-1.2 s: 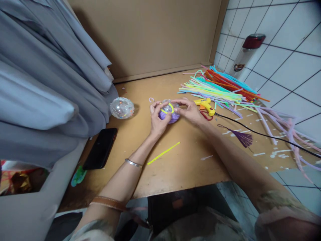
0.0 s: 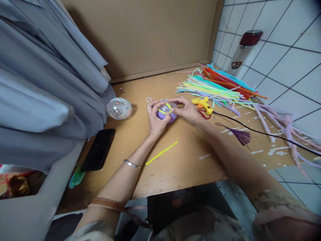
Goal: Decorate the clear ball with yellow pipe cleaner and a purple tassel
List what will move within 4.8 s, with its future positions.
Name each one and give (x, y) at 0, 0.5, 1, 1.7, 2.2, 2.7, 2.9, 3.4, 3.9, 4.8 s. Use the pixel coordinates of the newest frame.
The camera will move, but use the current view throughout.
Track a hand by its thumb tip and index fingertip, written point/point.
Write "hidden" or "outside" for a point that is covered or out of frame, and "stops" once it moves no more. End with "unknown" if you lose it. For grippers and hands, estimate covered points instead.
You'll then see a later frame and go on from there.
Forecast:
yellow pipe cleaner ring: (165, 108) (165, 109) (165, 109) (166, 108) (166, 109) (168, 110) (169, 111) (171, 115) (169, 114) (168, 118)
left hand: (170, 112)/(165, 104) (169, 112)/(164, 103) (169, 113)/(165, 103) (169, 113)/(164, 102) (163, 111)/(162, 104) (162, 107)/(163, 108) (163, 108)/(164, 108) (164, 114)/(162, 108) unknown
right hand: (171, 111)/(166, 103) (170, 110)/(166, 103) (170, 111)/(166, 102) (172, 111)/(167, 102) (172, 112)/(169, 103) (173, 113)/(170, 105) (174, 113)/(172, 106) (175, 116)/(174, 110) (173, 115)/(172, 103) (171, 118)/(169, 103)

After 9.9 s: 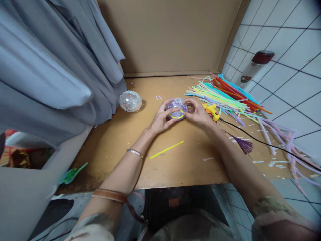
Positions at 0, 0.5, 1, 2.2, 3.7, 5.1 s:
left hand: (178, 120)/(179, 110) (177, 120)/(178, 112) (178, 120)/(177, 113) (177, 119)/(176, 111) (173, 113)/(169, 115) (172, 110)/(170, 104)

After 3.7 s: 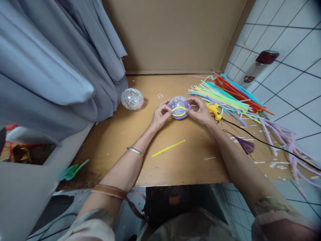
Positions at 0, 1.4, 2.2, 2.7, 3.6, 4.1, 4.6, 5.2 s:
left hand: (175, 112)/(171, 113) (174, 109)/(172, 103) (173, 107)/(174, 102) (170, 106)/(172, 100) (171, 107)/(166, 105) (170, 110)/(166, 107) (171, 110)/(166, 107) (172, 109)/(168, 110)
right hand: (184, 111)/(185, 102) (184, 109)/(187, 102) (185, 107)/(187, 102) (186, 103)/(186, 102) (187, 104)/(190, 106) (183, 104)/(186, 108) (183, 106)/(186, 109) (182, 112)/(184, 103)

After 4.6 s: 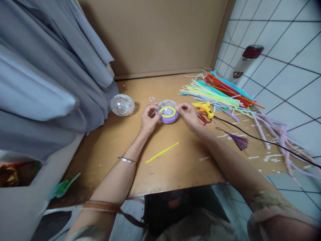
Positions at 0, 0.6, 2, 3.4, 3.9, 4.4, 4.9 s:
yellow pipe cleaner ring: (168, 112) (168, 110) (174, 113) (182, 114) (176, 113) (171, 112) (173, 113)
left hand: (162, 112)/(157, 110) (162, 112)/(159, 113) (168, 119)/(164, 107) (176, 123)/(170, 107) (178, 117)/(176, 117) (168, 109)/(170, 109) (169, 111)/(172, 109)
right hand: (175, 107)/(178, 111) (173, 114)/(175, 105) (172, 113)/(168, 115) (178, 102)/(176, 107) (178, 109)/(175, 108) (171, 108)/(173, 109) (178, 109)/(172, 110)

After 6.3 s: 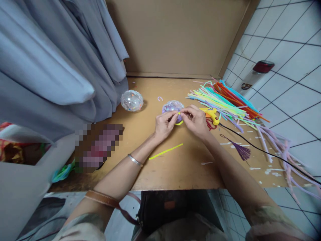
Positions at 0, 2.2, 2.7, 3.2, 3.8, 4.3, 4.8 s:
yellow hot glue gun: (211, 114) (211, 114) (211, 114) (211, 114) (207, 111) (209, 100) (201, 103)
left hand: (178, 115)/(180, 116) (177, 113)/(176, 113) (178, 114)/(178, 114) (176, 114)/(176, 114) (172, 110)/(173, 112) (173, 110)/(175, 110) (175, 109)/(174, 110)

